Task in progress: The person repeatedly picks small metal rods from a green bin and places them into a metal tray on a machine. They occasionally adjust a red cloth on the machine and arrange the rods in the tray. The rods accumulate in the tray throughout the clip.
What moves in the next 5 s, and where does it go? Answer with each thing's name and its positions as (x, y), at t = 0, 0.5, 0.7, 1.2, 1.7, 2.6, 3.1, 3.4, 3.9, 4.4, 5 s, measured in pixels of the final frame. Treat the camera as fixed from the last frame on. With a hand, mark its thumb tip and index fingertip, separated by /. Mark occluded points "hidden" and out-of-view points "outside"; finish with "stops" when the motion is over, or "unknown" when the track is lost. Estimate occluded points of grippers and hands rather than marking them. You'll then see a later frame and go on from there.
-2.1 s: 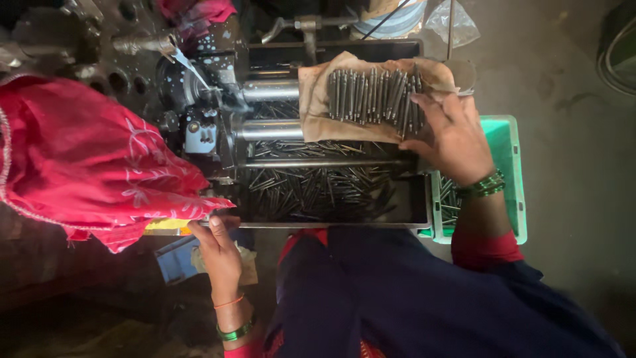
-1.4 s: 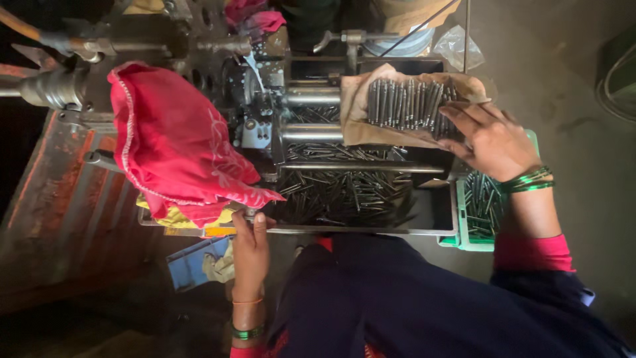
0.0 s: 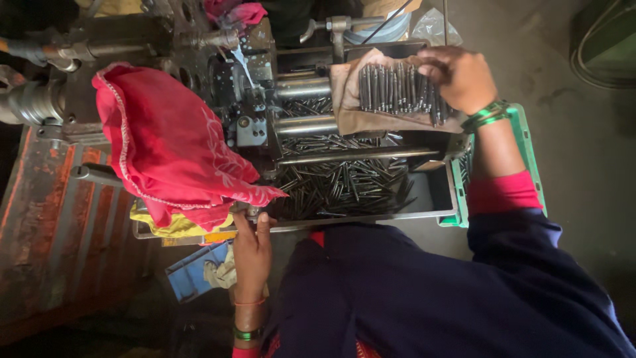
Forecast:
small steel rod: hidden hidden hidden (441, 91) (442, 92) (435, 106) stops
right hand: (422, 68)/(421, 56) (441, 123)/(438, 72) (437, 123)/(438, 65) (437, 116)/(439, 70) (444, 66)/(446, 59) (424, 93)/(427, 81) (419, 88)/(435, 58) (434, 59)/(446, 56) (417, 90)/(423, 75) (418, 93)/(426, 56) (426, 74)/(433, 68)

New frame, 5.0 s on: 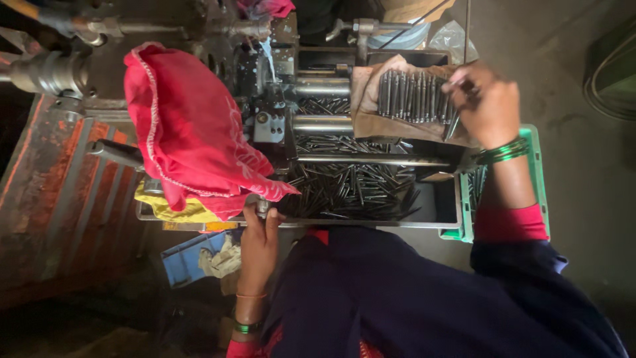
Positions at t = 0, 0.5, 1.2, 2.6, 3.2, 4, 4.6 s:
small steel rod: hidden hidden hidden hidden hidden (307, 76) (291, 81)
right hand: (449, 88)/(457, 83) (469, 121)/(473, 113) (452, 134)/(458, 119) (388, 82)/(385, 70) (281, 78)/(286, 74) (332, 68)/(324, 65) (305, 84)/(296, 68)

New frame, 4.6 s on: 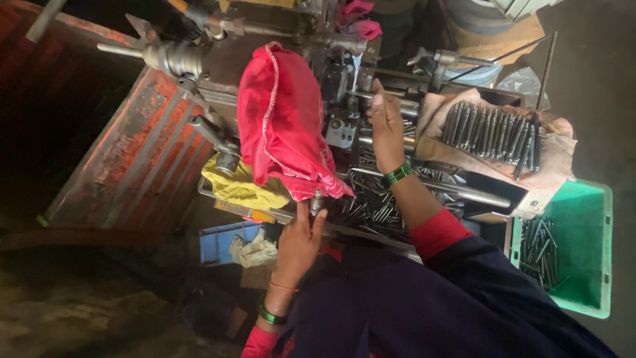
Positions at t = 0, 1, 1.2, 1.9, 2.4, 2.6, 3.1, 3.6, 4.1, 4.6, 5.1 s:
small steel rod: hidden hidden hidden (539, 147) (538, 149) (536, 146) (545, 127) hidden hidden hidden hidden
right hand: (377, 99)/(370, 84) (516, 178)/(528, 168) (520, 184)/(530, 175) (527, 172)/(532, 156) (540, 123)/(548, 119) (533, 120)/(544, 116) (559, 107)/(565, 102) (507, 157)/(513, 151) (476, 171)/(523, 110) (478, 162)/(502, 95) (467, 157)/(482, 101)

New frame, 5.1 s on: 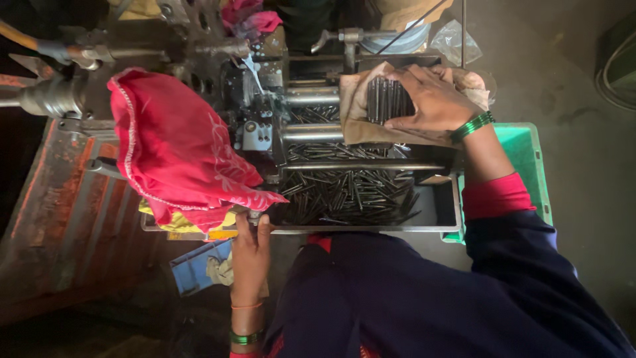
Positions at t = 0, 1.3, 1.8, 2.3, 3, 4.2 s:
small steel rod: hidden (346, 110) (351, 115) (343, 118) (336, 124) (335, 127)
left hand: (264, 217)/(252, 209) (270, 213)/(259, 212) (275, 209)/(263, 206) (269, 211)/(254, 205) (264, 219)/(249, 217) (276, 226)/(271, 218)
right hand: (389, 130)/(390, 72) (341, 109)/(333, 99) (345, 109)/(337, 103) (338, 105)/(331, 100) (330, 109)/(327, 107) (328, 114)/(325, 111)

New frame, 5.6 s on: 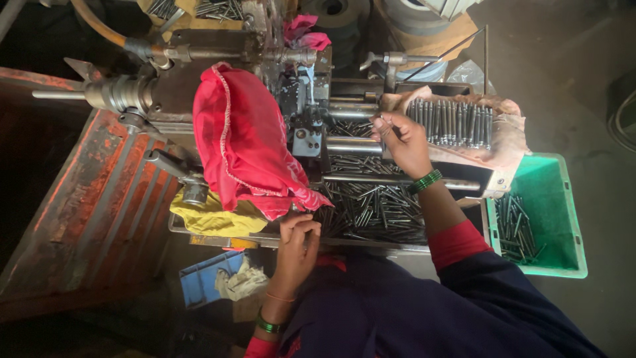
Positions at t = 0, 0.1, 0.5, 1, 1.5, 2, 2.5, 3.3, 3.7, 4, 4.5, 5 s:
small steel rod: (383, 137) (383, 138) (347, 111) (314, 102) hidden hidden hidden (322, 104) (318, 104) hidden hidden hidden
left hand: (317, 231)/(315, 224) (318, 231)/(316, 224) (321, 232)/(318, 223) (321, 234)/(319, 226) (319, 234)/(317, 226) (314, 234)/(316, 225) (313, 234)/(316, 227) (311, 238)/(315, 229) stops
right hand: (378, 123)/(373, 121) (378, 123)/(373, 120) (364, 117)/(362, 115) (320, 100)/(326, 105) (311, 103)/(318, 105) (307, 101)/(315, 102) (321, 100)/(329, 108) (344, 99)/(335, 97) (333, 105)/(325, 98) (327, 105)/(315, 91) (332, 123)/(318, 102) (347, 129)/(328, 108)

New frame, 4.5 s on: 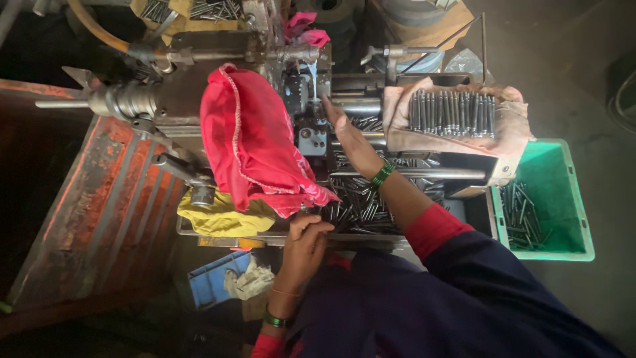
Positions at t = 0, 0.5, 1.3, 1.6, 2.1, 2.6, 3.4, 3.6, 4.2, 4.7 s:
bunch of steel rods: hidden hidden hidden hidden (524, 198) (524, 198) (516, 184) stops
left hand: (323, 234)/(328, 228) (322, 233)/(333, 229) (333, 220)/(338, 220) (321, 218)/(329, 227) (328, 215)/(331, 230) (332, 217)/(333, 231) (332, 218)/(335, 229) (331, 218)/(334, 229) (335, 220)/(337, 228) (341, 219)/(341, 229)
right hand: (342, 117)/(326, 97) (357, 123)/(336, 103) (483, 192)/(480, 187) (576, 173)/(573, 164) (537, 182)/(536, 182) (531, 176)/(541, 175) (495, 188)/(528, 171) (492, 187)/(529, 170) (494, 185)/(528, 173) (495, 186)/(522, 174)

